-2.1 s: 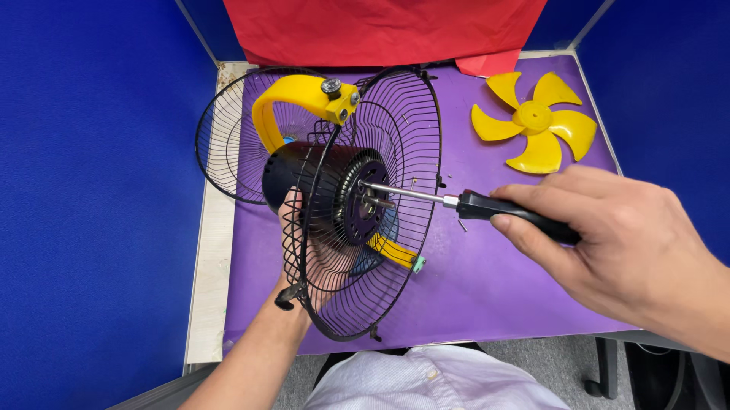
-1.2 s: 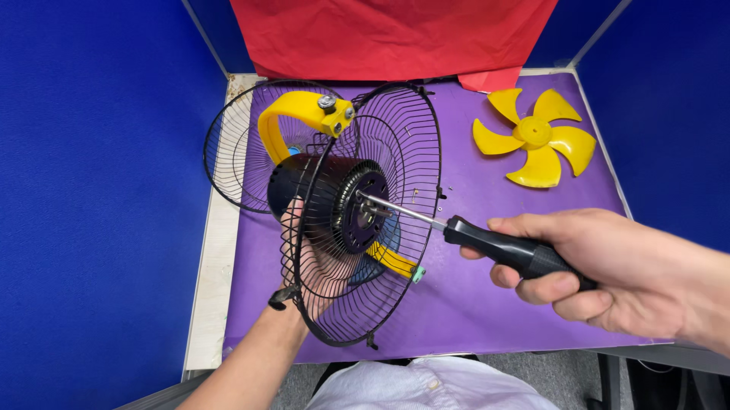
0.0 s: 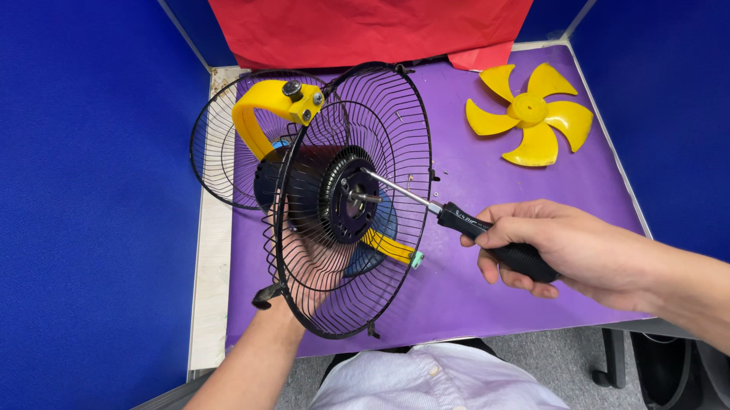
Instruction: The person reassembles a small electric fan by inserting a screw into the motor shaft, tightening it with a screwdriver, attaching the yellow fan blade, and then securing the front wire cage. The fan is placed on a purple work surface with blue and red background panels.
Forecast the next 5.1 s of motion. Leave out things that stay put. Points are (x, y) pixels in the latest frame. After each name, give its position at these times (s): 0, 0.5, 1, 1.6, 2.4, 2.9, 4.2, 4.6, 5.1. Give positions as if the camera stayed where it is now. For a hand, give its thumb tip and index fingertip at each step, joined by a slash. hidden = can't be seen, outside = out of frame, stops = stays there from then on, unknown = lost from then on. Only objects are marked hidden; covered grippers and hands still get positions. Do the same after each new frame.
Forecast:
black-handled screwdriver: (455, 220) (456, 217) (508, 189) (445, 137) (426, 104) (400, 108) (474, 179) (462, 198) (448, 191)
small silver screw: (398, 116) (398, 116) (398, 116) (398, 116) (398, 116) hidden (406, 203) (394, 217) (382, 215)
right hand: (480, 232)/(485, 258) (460, 242)/(471, 241) (480, 226)/(499, 211) (418, 180)/(442, 158) (415, 122)/(422, 125) (408, 123)/(405, 119) (419, 201)/(447, 197) (408, 224)/(434, 218) (393, 222)/(421, 215)

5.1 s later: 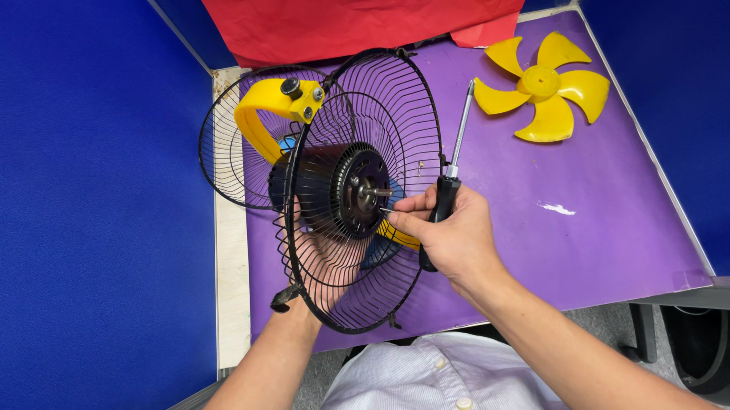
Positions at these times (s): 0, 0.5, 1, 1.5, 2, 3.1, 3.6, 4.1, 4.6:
black-handled screwdriver: (449, 182) (443, 180) (438, 176) (435, 177) (437, 180) (435, 176) (431, 174) (439, 182) (468, 236)
right hand: (396, 217)/(423, 208) (390, 217)/(418, 204) (386, 213)/(413, 202) (385, 217)/(412, 200) (384, 218)/(413, 202) (388, 213)/(414, 200) (385, 209)/(415, 202) (393, 211)/(421, 208) (468, 257)/(471, 241)

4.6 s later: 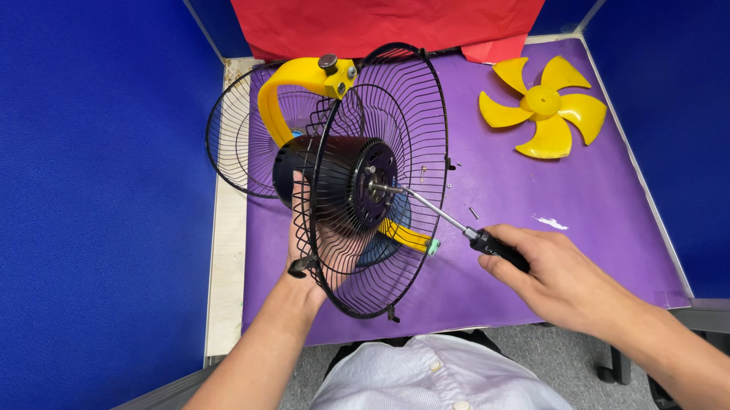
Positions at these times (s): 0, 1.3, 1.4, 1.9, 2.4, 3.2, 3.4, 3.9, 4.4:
small silver screw: (371, 171) (370, 171) (369, 170) (374, 172) (380, 178) (376, 178) (376, 179) (373, 186) (370, 183)
left hand: (292, 178)/(347, 172) (297, 175)/(352, 166) (296, 176)/(350, 170) (302, 171)/(352, 167) (314, 173)/(358, 167) (310, 173)/(355, 167) (309, 174)/(354, 167) (306, 178)/(354, 170) (304, 179)/(347, 170)
right hand: (479, 260)/(480, 245) (484, 253)/(493, 231) (482, 252)/(489, 231) (500, 264)/(501, 225) (514, 243)/(510, 239) (520, 235)/(514, 254) (514, 256)/(517, 234) (517, 242)/(511, 269) (500, 251)/(495, 266)

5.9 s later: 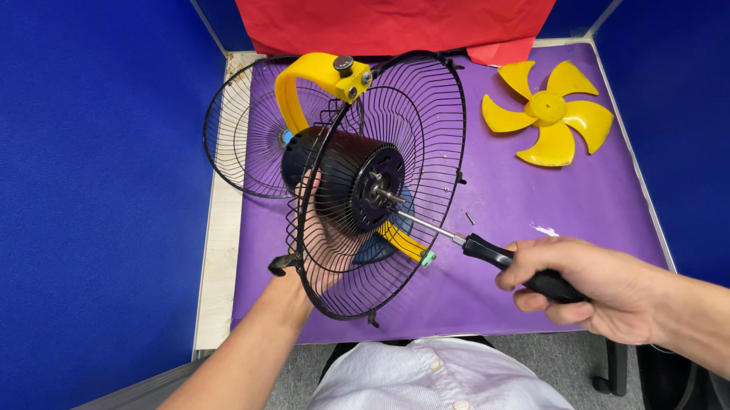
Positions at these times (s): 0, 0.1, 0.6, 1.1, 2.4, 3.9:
black-handled screwdriver: (476, 247) (474, 245) (474, 240) (477, 246) (474, 242) (477, 228)
right hand: (505, 263)/(508, 274) (504, 273)/(505, 266) (507, 254)/(499, 260) (510, 244)/(499, 273) (513, 264)/(503, 271) (518, 260)/(517, 253)

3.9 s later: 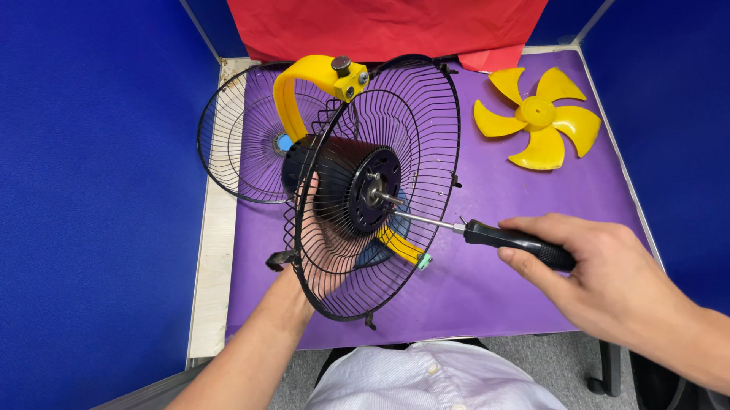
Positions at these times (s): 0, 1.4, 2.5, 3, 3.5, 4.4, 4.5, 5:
black-handled screwdriver: (476, 232) (472, 245) (471, 238) (473, 245) (493, 242) (441, 128) (446, 127) (451, 128)
left hand: (308, 175)/(357, 173) (311, 173)/(359, 173) (311, 167)/(362, 165) (310, 171)/(360, 167) (292, 165)/(359, 161) (319, 149)/(365, 149) (326, 137)/(372, 141) (302, 141)/(367, 143)
right hand: (516, 264)/(515, 257) (498, 257)/(489, 263) (486, 259)/(489, 244) (491, 237)/(477, 269) (488, 270)/(505, 283) (370, 200)/(417, 149) (369, 196)/(420, 145) (378, 186)/(414, 157)

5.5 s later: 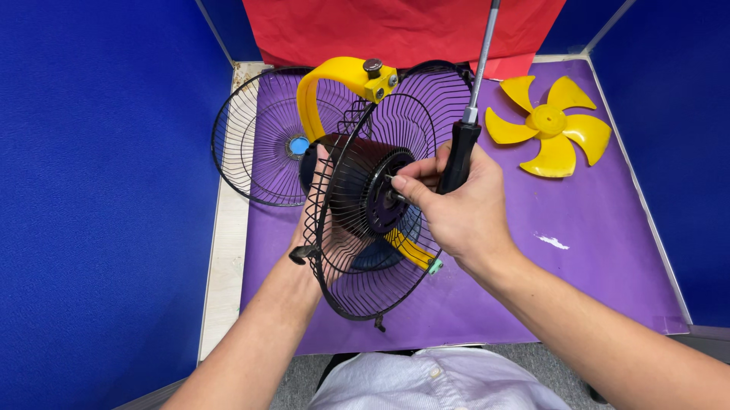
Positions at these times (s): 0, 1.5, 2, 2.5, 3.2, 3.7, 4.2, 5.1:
black fan body with rear cage and yellow bracket: (366, 189) (372, 190) (369, 187) (371, 184) (373, 182) (375, 186) stops
black-handled screwdriver: (468, 126) (474, 194) (487, 236) (479, 227) (488, 210) (496, 213) (510, 203) (504, 215)
small silver screw: (389, 178) (393, 181) (388, 175) (393, 173) (395, 171) (402, 174) stops
left hand: (319, 145)/(381, 152) (338, 147)/(382, 150) (338, 144)/(382, 146) (340, 144)/(384, 147) (341, 144)/(385, 147) (347, 147)/(382, 155) (353, 147)/(389, 154) (343, 144)/(390, 150)
right hand: (401, 181)/(436, 168) (447, 226)/(482, 236) (497, 252)/(508, 255) (488, 245)/(500, 242) (525, 230)/(531, 224) (538, 233)/(539, 221) (549, 224)/(551, 215) (537, 229)/(544, 255)

